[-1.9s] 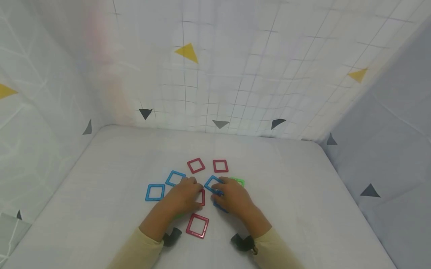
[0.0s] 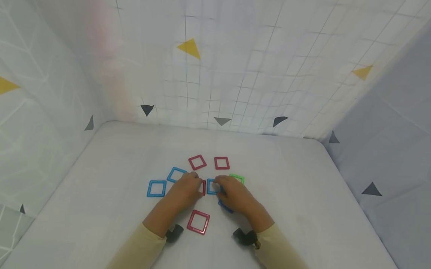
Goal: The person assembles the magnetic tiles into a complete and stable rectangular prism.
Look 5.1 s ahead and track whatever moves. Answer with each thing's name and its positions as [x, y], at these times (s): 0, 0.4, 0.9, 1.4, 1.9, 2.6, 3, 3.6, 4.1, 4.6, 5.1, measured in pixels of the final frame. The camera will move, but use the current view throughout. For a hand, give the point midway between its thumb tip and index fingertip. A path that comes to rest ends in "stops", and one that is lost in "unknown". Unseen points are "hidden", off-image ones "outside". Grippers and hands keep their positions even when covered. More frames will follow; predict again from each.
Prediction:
light blue square magnetic tile: [177, 176] [177, 176] [177, 176] [177, 176] [181, 176] [181, 176] [182, 178] [182, 173] [184, 167] [187, 165] [188, 174]
left hand: [206, 191] [206, 191] [207, 189] [203, 183] [192, 175] [187, 173] [188, 177] [189, 171] [192, 166] [195, 165] [198, 177]

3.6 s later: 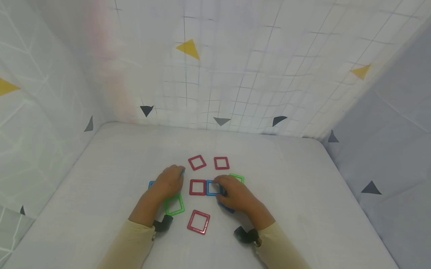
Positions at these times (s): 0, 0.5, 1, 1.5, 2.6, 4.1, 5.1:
light blue square magnetic tile: [182, 173] [184, 168] [187, 166] [188, 174] [189, 180] stops
red square magnetic tile: [199, 222] [199, 222] [199, 222] [199, 222] [199, 222] [198, 219] [198, 199]
left hand: [189, 172] [192, 166] [195, 166] [198, 177] [198, 182] stops
right hand: [219, 189] [218, 189] [218, 189] [218, 189] [218, 189] [206, 223] [206, 199]

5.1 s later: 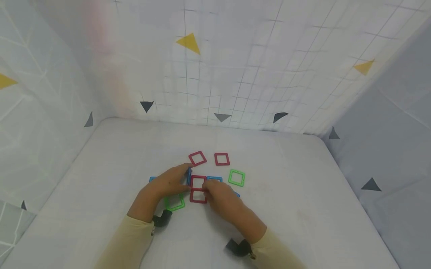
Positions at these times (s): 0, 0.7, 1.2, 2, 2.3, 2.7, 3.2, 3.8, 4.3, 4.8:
red square magnetic tile: [199, 196] [199, 189] stops
green square magnetic tile: [174, 200] [174, 200] [174, 200] [174, 200] [174, 200] [174, 200] [183, 206] [189, 212] [189, 205] [192, 202]
right hand: [207, 196] [207, 189] [207, 188] [208, 184] [195, 201] [187, 215] [194, 217] [194, 219] [191, 207] [196, 208]

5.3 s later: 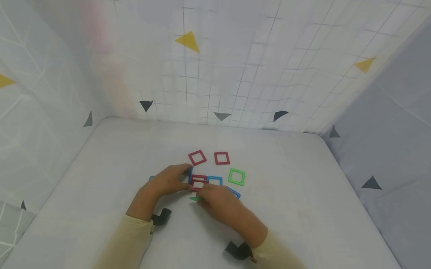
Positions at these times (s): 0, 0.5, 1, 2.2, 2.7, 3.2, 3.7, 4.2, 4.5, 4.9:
light blue square magnetic tile: [214, 182] [214, 182] [214, 182] [214, 182] [214, 182] [214, 184] [209, 190] [202, 196] stops
red square magnetic tile: [198, 185] [198, 185] [198, 185] [198, 185] [198, 185] [197, 185] [192, 182] [190, 181] stops
green square magnetic tile: [195, 199] [199, 196] [203, 192] [215, 188] [216, 188] [214, 190] [204, 195] [194, 198] stops
right hand: [200, 202] [207, 196] [211, 194] [224, 188] [228, 174] [224, 175] [220, 186] [213, 192] [212, 196] [225, 190]

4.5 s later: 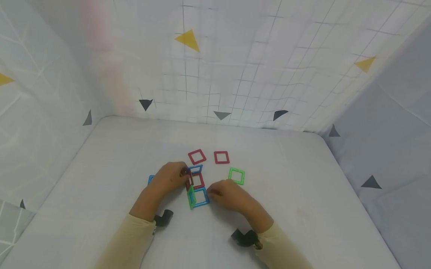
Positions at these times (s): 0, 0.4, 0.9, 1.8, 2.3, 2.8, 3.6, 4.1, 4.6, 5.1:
dark blue square magnetic tile: [230, 199] [230, 199] [231, 197] [227, 191] [222, 185] [220, 180] [215, 178] [213, 178] [207, 179] [206, 179]
right hand: [212, 195] [225, 189] [234, 188] [232, 182] [227, 176] [223, 176] [219, 178] [215, 177] [210, 179] [209, 179]

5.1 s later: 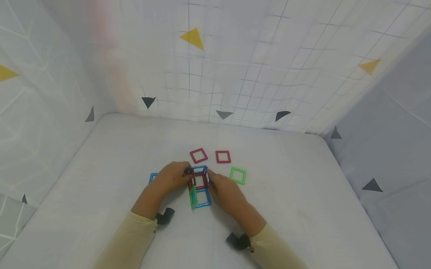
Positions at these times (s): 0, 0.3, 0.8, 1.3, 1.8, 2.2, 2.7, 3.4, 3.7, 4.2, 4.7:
green square magnetic tile: [238, 176] [237, 175] [236, 175] [237, 175] [236, 177] [230, 176] [226, 180] [224, 184] [223, 185] [218, 189] [213, 191]
right hand: [211, 179] [224, 173] [242, 170] [247, 171] [247, 171] [240, 173] [235, 181] [233, 188] [231, 192] [226, 197] [221, 199]

